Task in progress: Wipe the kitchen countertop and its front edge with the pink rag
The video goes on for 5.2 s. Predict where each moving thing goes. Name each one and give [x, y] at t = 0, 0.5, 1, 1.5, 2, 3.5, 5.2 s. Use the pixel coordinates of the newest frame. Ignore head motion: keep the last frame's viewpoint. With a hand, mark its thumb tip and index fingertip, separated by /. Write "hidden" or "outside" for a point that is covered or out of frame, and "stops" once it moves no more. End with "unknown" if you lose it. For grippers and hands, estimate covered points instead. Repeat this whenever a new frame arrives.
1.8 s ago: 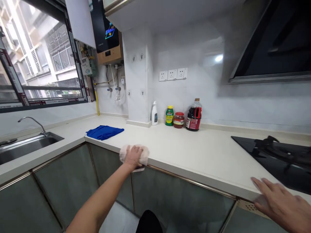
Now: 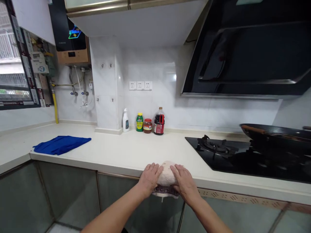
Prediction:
pink rag: [166, 179] [158, 180] [145, 165] [186, 156] [169, 160] [219, 173] hidden
left hand: [157, 188]/[163, 169] [146, 176]/[151, 163] [133, 152]/[132, 153] [134, 158]/[134, 159] [137, 159]/[137, 157] [172, 169]/[171, 164] [172, 168]/[171, 163]
right hand: [178, 186]/[171, 169] [170, 180]/[165, 170] [146, 165]/[146, 156] [187, 157]/[185, 153] [170, 163]/[170, 158] [224, 187]/[225, 174] unknown

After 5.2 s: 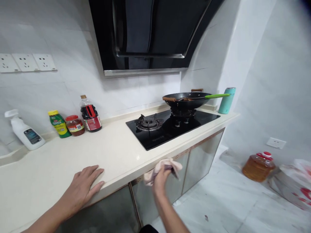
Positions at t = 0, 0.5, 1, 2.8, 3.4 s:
pink rag: hidden [164, 170] [183, 161] outside [117, 231]
left hand: [101, 183]/[104, 172] [100, 184]/[104, 171] [102, 182]/[104, 172] outside outside

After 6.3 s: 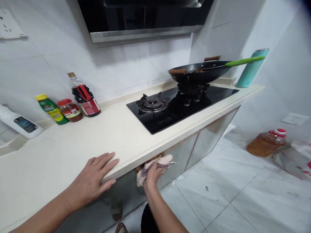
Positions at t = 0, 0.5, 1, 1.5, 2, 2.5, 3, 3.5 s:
pink rag: hidden hidden hidden [132, 144] [180, 125] [178, 113] [127, 152] [205, 113]
left hand: [113, 178]/[119, 160] [112, 177]/[117, 162] [111, 178]/[114, 161] stops

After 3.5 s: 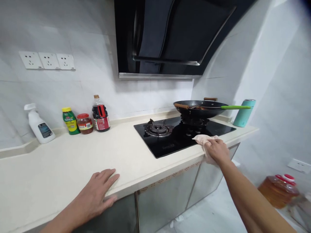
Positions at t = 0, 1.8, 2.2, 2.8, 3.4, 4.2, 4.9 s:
pink rag: [207, 146] [136, 137] [112, 139] [121, 139] [142, 165] outside [147, 169]
left hand: [113, 194]/[119, 177] [118, 202]/[120, 182] [118, 200]/[118, 184] [116, 204]/[117, 182] [95, 210]/[100, 189] outside outside
right hand: [208, 143]/[207, 141] [133, 140]/[133, 135] [108, 142]/[109, 137] [118, 142]/[117, 138] [143, 170]/[139, 162] outside [151, 182]/[151, 170]

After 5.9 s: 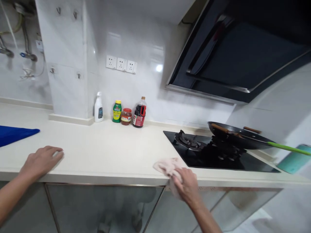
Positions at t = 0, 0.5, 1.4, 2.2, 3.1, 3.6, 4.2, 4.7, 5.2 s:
pink rag: [171, 172] [213, 170] [158, 144] [105, 170] [103, 160] [95, 134] [58, 180] [113, 142] [67, 139]
left hand: [62, 153]/[61, 152] [61, 153]/[61, 152] [62, 156]/[63, 156] [61, 157]/[62, 157] [62, 157]/[64, 156] [54, 154]/[58, 149] [45, 158]/[53, 154] outside/[6, 162] outside/[4, 163]
right hand: [175, 177]/[174, 172] [210, 164]/[213, 166] [154, 143]/[156, 140] [108, 178]/[101, 171] [105, 160]/[101, 155] [92, 134]/[93, 130] [53, 181]/[42, 178] [110, 141]/[110, 137] [61, 138]/[63, 134]

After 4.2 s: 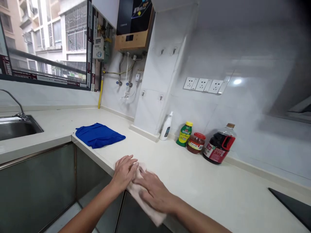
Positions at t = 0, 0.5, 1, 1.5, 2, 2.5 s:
pink rag: [143, 193] [182, 167] [141, 146] [114, 166] [117, 165] [144, 187]
left hand: [135, 164]/[138, 161] [108, 155]/[112, 154] [107, 160]/[112, 154] [103, 155]/[108, 149] [100, 159]/[103, 154] [140, 175]/[141, 170]
right hand: [140, 192]/[132, 183] [180, 164]/[177, 159] [138, 144]/[138, 140] [108, 163]/[105, 157] [107, 172]/[104, 160] [132, 194]/[129, 182]

